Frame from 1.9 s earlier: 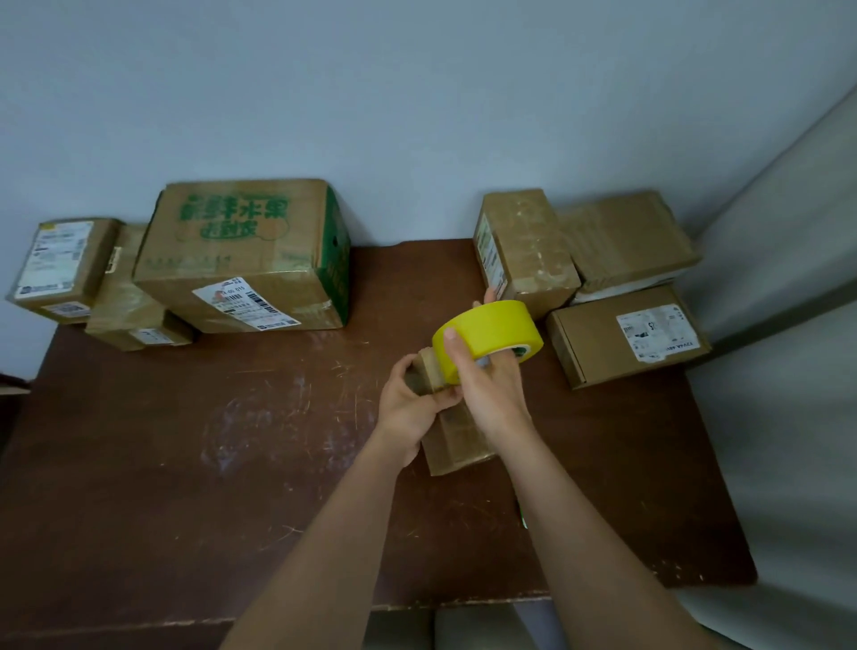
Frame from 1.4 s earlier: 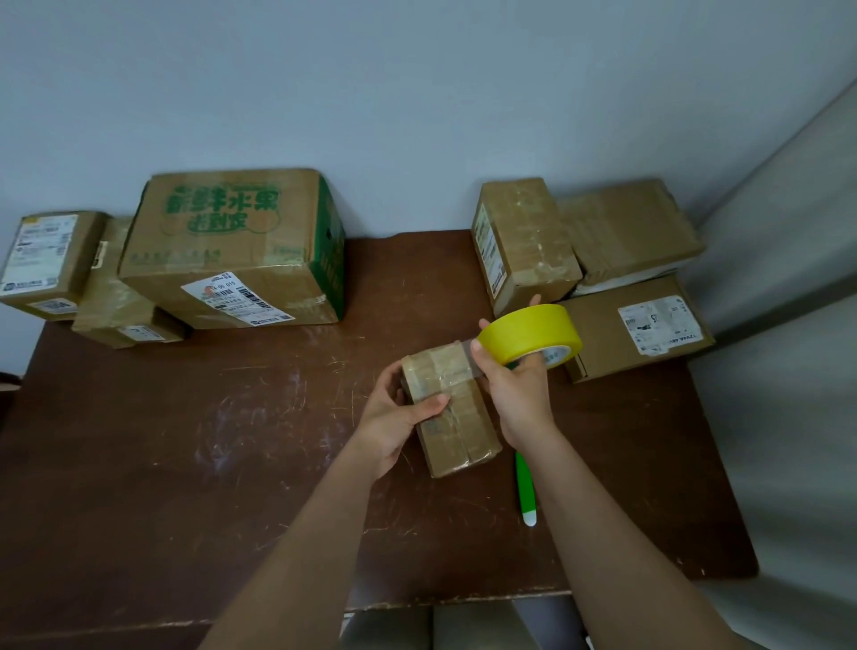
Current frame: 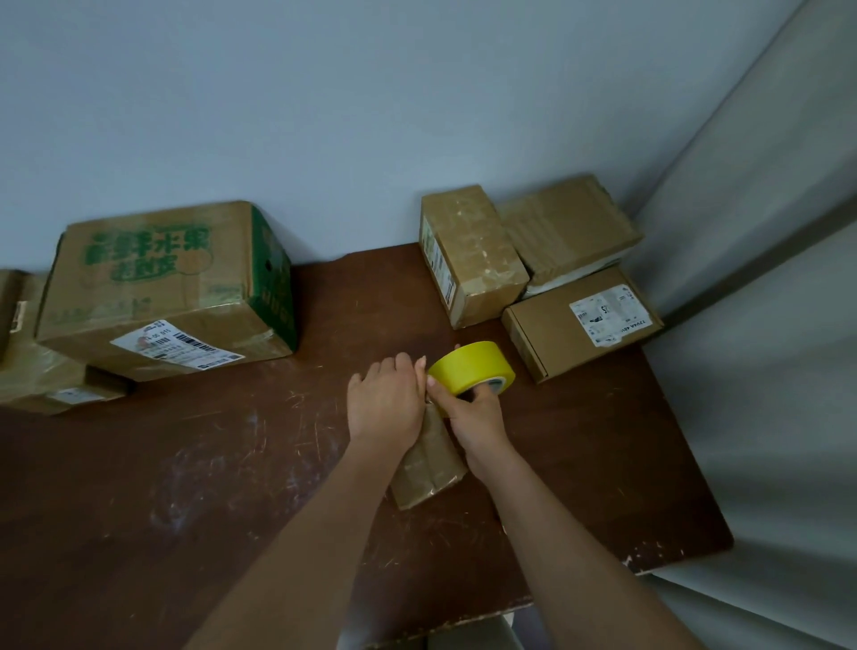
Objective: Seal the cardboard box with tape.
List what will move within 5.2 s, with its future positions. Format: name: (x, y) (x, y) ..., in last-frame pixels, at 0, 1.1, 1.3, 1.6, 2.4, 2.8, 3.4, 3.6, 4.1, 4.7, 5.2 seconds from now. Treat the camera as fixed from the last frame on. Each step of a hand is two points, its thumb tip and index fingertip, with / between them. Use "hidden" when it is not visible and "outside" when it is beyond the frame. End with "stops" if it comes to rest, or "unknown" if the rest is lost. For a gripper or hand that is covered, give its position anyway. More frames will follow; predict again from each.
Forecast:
yellow tape roll: (471, 371) (458, 400) (458, 400) (459, 401) (446, 417) (456, 409) (460, 401) (459, 402) (457, 396) (460, 401) (466, 403)
small cardboard box with red-marked label: (424, 453) (409, 518) (406, 510) (401, 517) (403, 534) (414, 538) (418, 531) (417, 532) (414, 532) (419, 539) (419, 538)
green utility knife: (502, 505) (502, 505) (502, 505) (520, 473) (481, 465) (495, 474) (461, 467) (458, 465) (472, 482) (498, 503) (498, 503)
left hand: (418, 363)/(405, 390) (418, 437)/(415, 443) (412, 432)/(415, 435) (423, 439)/(421, 440) (417, 466)/(408, 454) (439, 463)/(438, 415) (456, 424)/(454, 421) (455, 425)/(455, 419) (457, 421)/(457, 418) (449, 440)/(449, 430) (436, 444)/(436, 449)
right hand: (427, 377)/(440, 368) (439, 432)/(450, 417) (485, 464)/(515, 459) (506, 475)/(515, 472) (481, 471)/(472, 480) (499, 485)/(490, 494) (465, 473)/(462, 470) (462, 470)/(460, 469) (485, 496)/(480, 492) (430, 420)/(432, 421) (446, 418)/(443, 419)

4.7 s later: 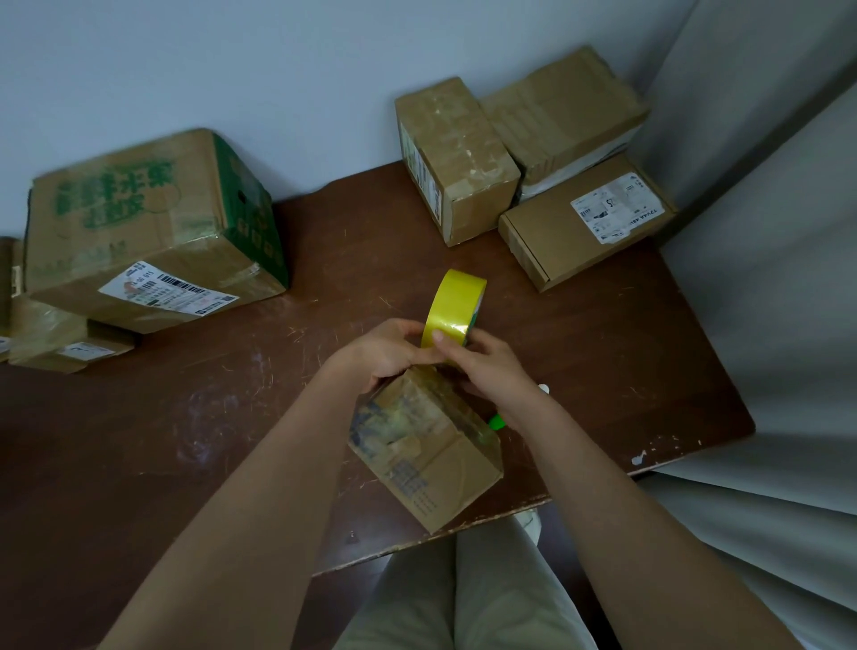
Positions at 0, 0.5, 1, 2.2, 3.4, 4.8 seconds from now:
yellow tape roll: (454, 311) (461, 313) (473, 286) (640, 295) (615, 314) (615, 314)
small cardboard box with red-marked label: (426, 449) (427, 449) (440, 461) (440, 461) (444, 458) (399, 370)
left hand: (448, 354)/(449, 346) (437, 360)/(437, 365) (429, 326)/(435, 335) (505, 314)/(503, 327) (455, 350)/(419, 365) (347, 349)/(362, 348)
right hand: (424, 333)/(426, 334) (442, 331)/(438, 332) (441, 319)/(440, 312) (612, 274)/(640, 258) (555, 390)/(568, 401) (444, 327)/(427, 313)

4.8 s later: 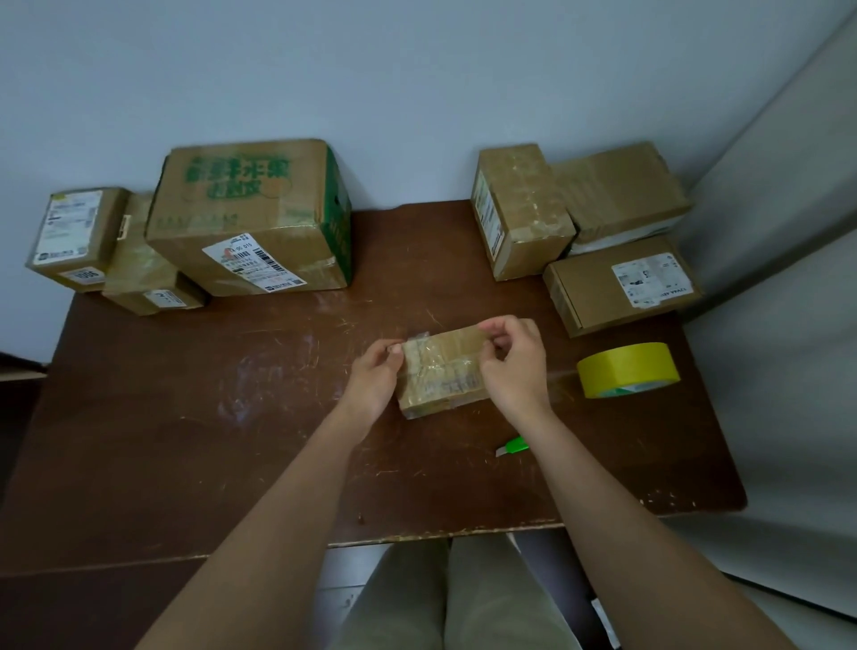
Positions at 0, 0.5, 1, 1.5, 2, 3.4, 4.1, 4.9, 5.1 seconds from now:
small cardboard box with red-marked label: (445, 371) (440, 370) (458, 363) (438, 369) (437, 371) (431, 354) (435, 294) (154, 228) outside
left hand: (398, 346)/(411, 348) (406, 330)/(395, 325) (447, 320)/(414, 327) (419, 311)/(398, 328) (434, 339)/(423, 374) (381, 294)/(365, 316) (347, 252)/(372, 282) (120, 252)/(139, 233) outside
right hand: (488, 345)/(477, 329) (482, 323)/(481, 317) (484, 328)/(478, 332) (485, 327)/(476, 329) (488, 333)/(478, 332) (491, 326)/(480, 317) (456, 307)/(474, 253) (279, 200)/(284, 205) (146, 213)/(149, 225)

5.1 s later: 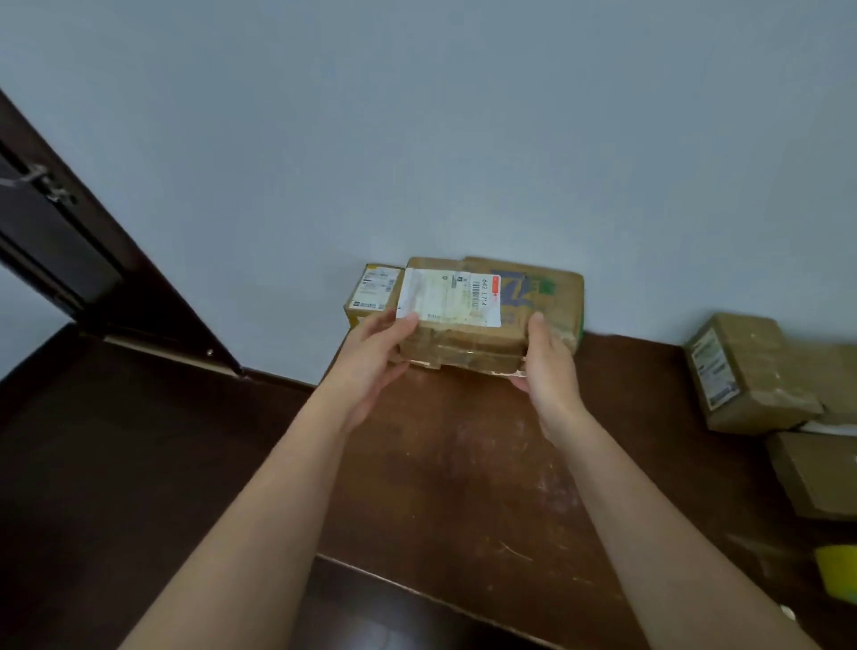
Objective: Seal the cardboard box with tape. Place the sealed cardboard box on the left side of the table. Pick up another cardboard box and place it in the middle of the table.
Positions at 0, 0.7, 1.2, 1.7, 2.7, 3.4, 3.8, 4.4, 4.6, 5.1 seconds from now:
small cardboard box with red-marked label: (463, 312) (326, 259) (373, 254) (378, 267) (364, 270) stops
tall taped cardboard box: (750, 373) (750, 373) (750, 373) (750, 373) (750, 373) (750, 373) (734, 351) (691, 364) (679, 364) (699, 369)
left hand: (414, 317)/(413, 308) (256, 202)/(267, 229) (336, 224)/(345, 237) (343, 257)/(357, 256) (468, 279)/(481, 264) outside outside/(831, 347) (811, 395)/(737, 361) (799, 379)/(718, 356) (769, 396)/(744, 393)
right hand: (538, 314)/(512, 317) (352, 230)/(338, 240) (385, 243)/(389, 261) (376, 275)/(389, 283) (531, 345)/(528, 335) outside outside outside outside outside/(818, 364)

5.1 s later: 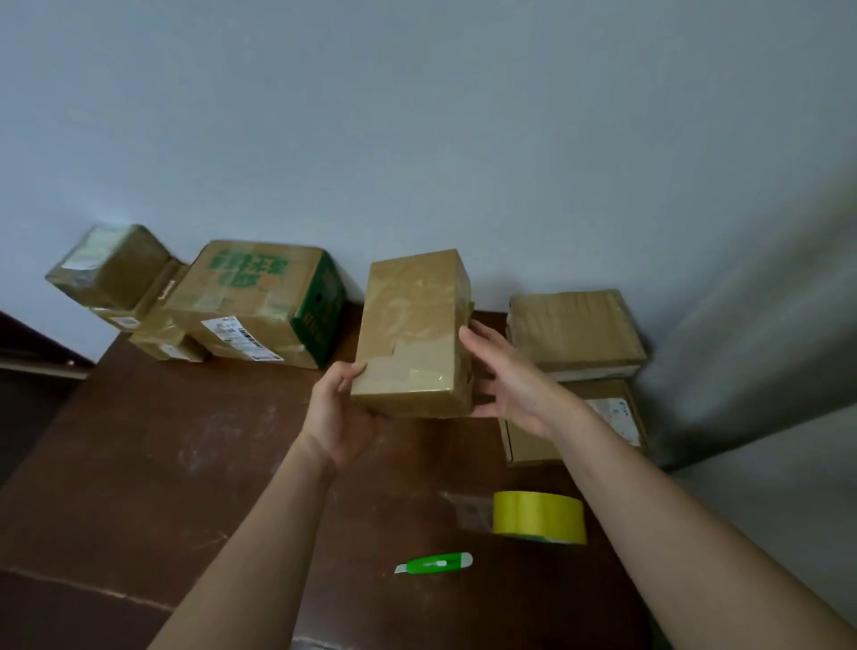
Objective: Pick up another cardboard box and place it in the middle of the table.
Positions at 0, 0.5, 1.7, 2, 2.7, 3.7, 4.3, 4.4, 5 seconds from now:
tall taped cardboard box: (415, 335) (362, 403) (362, 422) (391, 454) (375, 427) (346, 448) (381, 427) (380, 428) (401, 413)
left hand: (366, 367)/(392, 361) (298, 395)/(331, 404) (296, 420)/(357, 439) (347, 515)/(343, 420) (311, 458)/(306, 399) (292, 472)/(318, 467) (312, 408)/(293, 399) (310, 407)/(296, 405) (344, 409)/(345, 393)
right hand: (454, 333)/(457, 324) (358, 415)/(380, 389) (394, 422)/(406, 408) (363, 456)/(415, 418) (387, 516)/(392, 458) (387, 476)/(374, 461) (427, 415)/(469, 402) (425, 405)/(457, 387) (451, 419)/(474, 403)

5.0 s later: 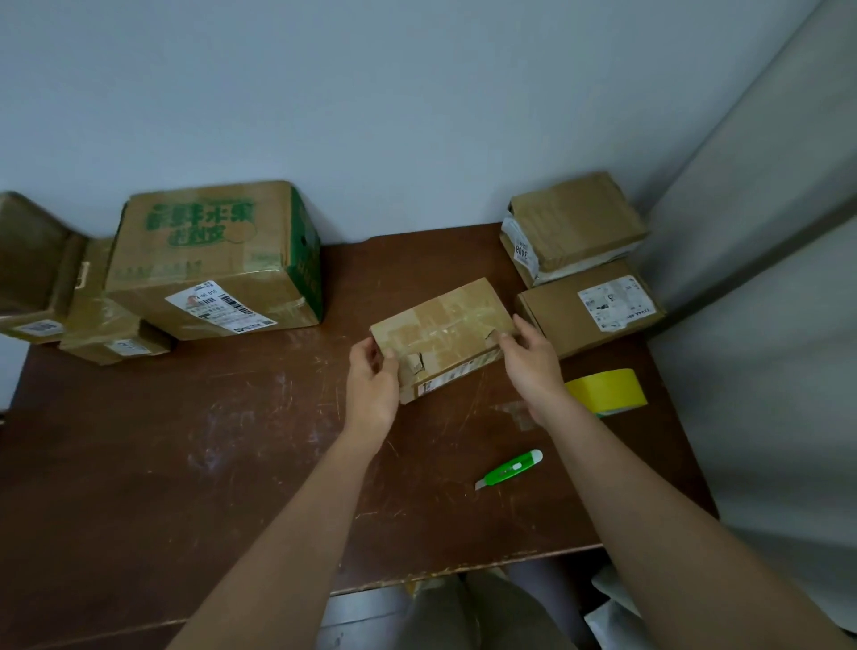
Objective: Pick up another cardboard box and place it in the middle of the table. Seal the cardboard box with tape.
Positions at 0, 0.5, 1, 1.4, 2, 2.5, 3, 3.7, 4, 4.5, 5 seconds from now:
yellow tape roll: (605, 393) (605, 393) (602, 396) (596, 392) (604, 390) (661, 354) (626, 340) (547, 322) (532, 320) (516, 293) (519, 359)
tall taped cardboard box: (443, 339) (444, 341) (444, 341) (444, 341) (444, 341) (444, 341) (444, 341) (443, 343) (436, 350) (433, 368) (432, 366)
left hand: (388, 349)/(377, 335) (387, 388)/(378, 375) (514, 446)/(527, 444) (515, 427)/(517, 417) (536, 409)/(547, 409) (567, 397)/(574, 395) (532, 406)/(516, 409) (412, 300)/(432, 319) (414, 314)/(412, 328) (431, 360)/(398, 322) (452, 403)/(411, 337)
right hand: (503, 329)/(515, 310) (590, 342)/(583, 332) (568, 418)/(577, 421) (552, 404)/(559, 384) (588, 400)/(584, 373) (638, 354)/(641, 326) (579, 362)/(631, 288) (506, 299)/(575, 282) (491, 301)/(555, 278) (441, 312)/(536, 242) (447, 393)/(533, 323)

